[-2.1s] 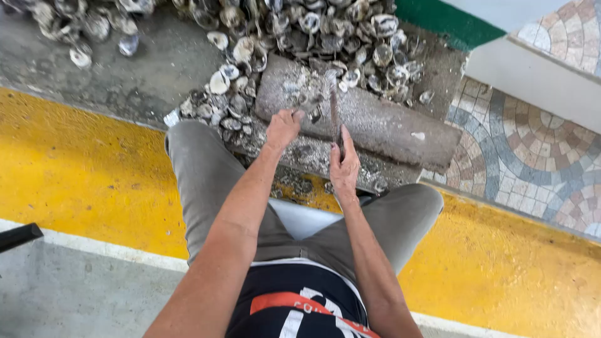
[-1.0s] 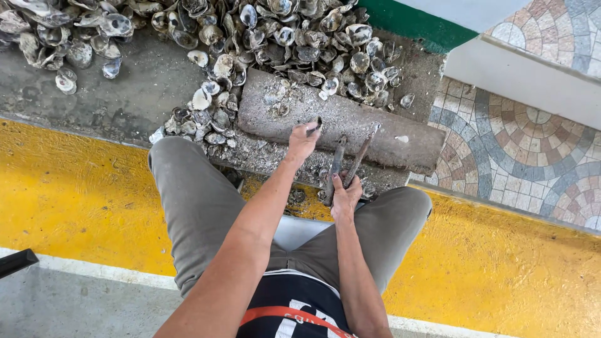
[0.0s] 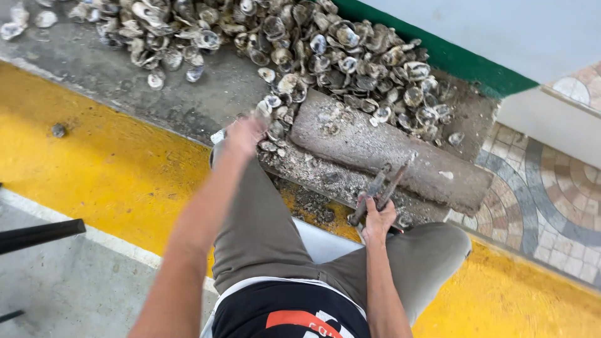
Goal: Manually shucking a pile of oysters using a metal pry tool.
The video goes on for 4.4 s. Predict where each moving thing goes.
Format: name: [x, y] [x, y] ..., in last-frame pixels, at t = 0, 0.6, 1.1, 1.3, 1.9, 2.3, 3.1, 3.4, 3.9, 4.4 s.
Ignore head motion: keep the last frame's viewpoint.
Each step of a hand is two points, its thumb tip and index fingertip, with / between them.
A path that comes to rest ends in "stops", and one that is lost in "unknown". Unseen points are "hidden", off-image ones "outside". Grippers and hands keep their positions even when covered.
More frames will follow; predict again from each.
long rusty metal rod: [392, 186] [392, 175] [394, 173] [393, 172] [395, 173] [393, 175] [380, 165] [389, 177] [380, 177] [384, 166]
flat gray metal pry tool: [370, 194] [369, 187] [372, 183] [371, 183] [373, 185] [373, 185] [361, 171] [342, 151] [349, 150] [351, 147]
mottled white and brown oyster shell: hidden hidden hidden hidden hidden [362, 104] [364, 138] stops
round oyster shell with pearly interior: hidden hidden hidden hidden hidden [354, 82] [355, 101] stops
left hand: [241, 110]/[248, 113] [322, 90]/[324, 85] [354, 74]/[380, 44] [352, 83]/[371, 56] [361, 86]/[385, 66] [345, 108]/[350, 97] [361, 178]/[359, 174] [339, 148]/[346, 155] [353, 143]/[351, 153] [359, 147]/[351, 149]
right hand: [369, 197]/[376, 196] [366, 189]/[372, 188] [370, 186]/[375, 184] [369, 186]/[375, 184] [370, 188]/[375, 186] [369, 188]/[375, 187] [357, 188]/[366, 186] [370, 193]/[372, 193] [377, 193]/[368, 192] [380, 187]/[374, 185]

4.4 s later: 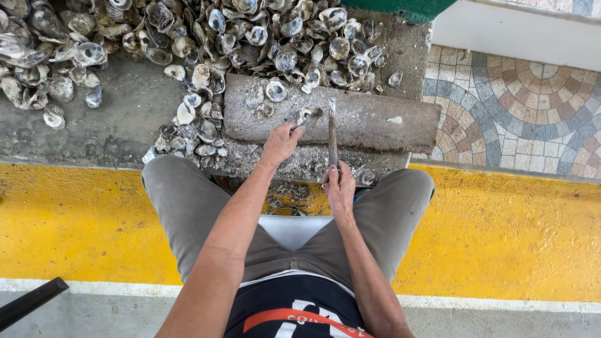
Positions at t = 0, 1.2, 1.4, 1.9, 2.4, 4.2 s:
long rusty metal rod: [332, 143] [338, 138] [330, 146] [325, 152] [342, 149] [341, 163]
flat gray metal pry tool: [296, 130] [296, 131] [312, 149] [306, 154] [321, 150] [325, 158]
mottled white and brown oyster shell: [307, 116] [307, 116] [307, 116] [286, 117] [271, 114] hidden
left hand: [303, 128]/[297, 131] [303, 132]/[303, 138] [311, 143]/[315, 147] [287, 125]/[285, 106] [269, 125]/[269, 101] outside
right hand: [333, 167]/[328, 165] [325, 164]/[327, 163] [310, 170]/[319, 166] [308, 177]/[315, 172] [320, 175]/[329, 169] [325, 174]/[331, 171]

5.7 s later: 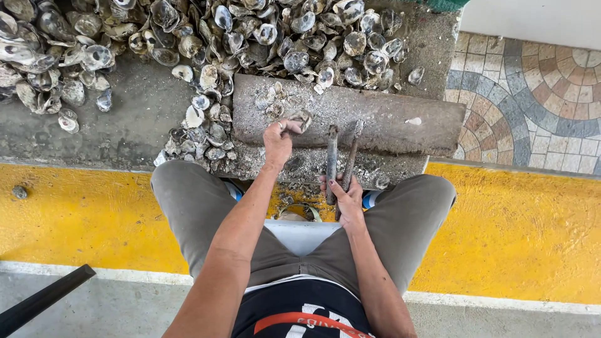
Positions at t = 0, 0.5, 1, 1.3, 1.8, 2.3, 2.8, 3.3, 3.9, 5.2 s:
long rusty metal rod: [350, 166] [351, 164] [350, 162] [350, 162] [356, 158] [312, 158] [320, 152] [310, 160] [313, 154] [309, 157]
flat gray metal pry tool: [332, 164] [332, 163] [330, 162] [329, 162] [331, 161] [264, 138] [273, 122] [277, 123] [275, 119] [278, 123]
left hand: [287, 132]/[297, 127] [293, 132]/[288, 121] [294, 119]/[293, 109] [297, 127]/[293, 117] [295, 131]/[289, 130] [279, 143]/[278, 145] [287, 130]/[282, 125] [289, 131]/[284, 128] [287, 128]/[283, 126] [289, 131]/[285, 132]
right hand: [331, 180]/[339, 178] [331, 180]/[339, 178] [329, 180]/[338, 178] [330, 179]/[339, 177] [329, 179]/[339, 177] [312, 185]/[320, 182] [322, 181]/[328, 161] [321, 181]/[322, 156] [323, 182]/[324, 155] [318, 179]/[317, 153]

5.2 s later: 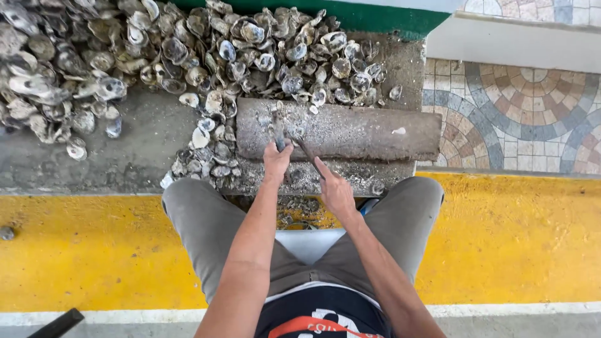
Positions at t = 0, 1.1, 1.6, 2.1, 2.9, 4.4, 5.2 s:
long rusty metal rod: [312, 160] [318, 155] [347, 162] [347, 157] [346, 157] [328, 170] [322, 159]
flat gray metal pry tool: [280, 137] [279, 132] [297, 132] [290, 129] [293, 126] [292, 137] [276, 135]
left hand: [290, 143]/[286, 145] [290, 142]/[286, 139] [298, 143]/[288, 126] [292, 136]/[284, 126] [296, 134]/[287, 110] [302, 140]/[289, 135] [288, 126]/[281, 132]
right hand: [322, 180]/[319, 155] [325, 178]/[324, 153] [350, 186]/[353, 163] [349, 181]/[355, 158] [346, 180]/[351, 157] [333, 194]/[333, 177] [327, 185]/[331, 162]

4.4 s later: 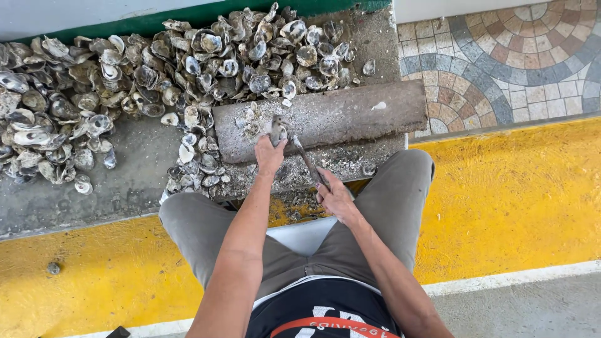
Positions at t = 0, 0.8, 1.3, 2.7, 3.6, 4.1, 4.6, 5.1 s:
long rusty metal rod: [309, 163] [298, 154] [291, 158] [303, 162] [294, 170] [322, 164] stops
flat gray metal pry tool: [275, 138] [258, 139] [255, 141] [250, 145] [249, 137] [274, 142] [269, 148] [266, 146]
left hand: [285, 139]/[273, 137] [267, 128]/[264, 136] [262, 127]/[262, 137] [257, 132]/[255, 141] [259, 126]/[256, 127] [284, 135]/[281, 136] [275, 145]/[273, 136] [274, 142]/[267, 135]
right hand: [317, 186]/[316, 170] [308, 178]/[308, 155] [303, 179]/[300, 153] [313, 184]/[311, 159] [306, 187]/[302, 165] [325, 187]/[327, 167] stops

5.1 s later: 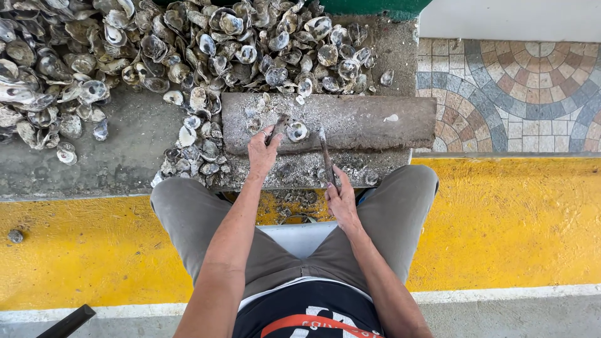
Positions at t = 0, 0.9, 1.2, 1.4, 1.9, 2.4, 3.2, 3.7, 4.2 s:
long rusty metal rod: [328, 162] [327, 161] [326, 163] [326, 159] [325, 131] [334, 121] [318, 114] [318, 123] [305, 137]
flat gray metal pry tool: [270, 138] [284, 142] [284, 142] [286, 144] [283, 145] stops
left hand: [279, 136]/[273, 126] [295, 141]/[288, 129] stops
right hand: [328, 186]/[334, 167] [328, 187]/[334, 167] [327, 188]/[333, 167] [328, 188]/[334, 167] [331, 167]/[337, 143] [336, 164]/[342, 140] [329, 157]/[329, 132] [328, 161]/[329, 138] [322, 167]/[315, 140]

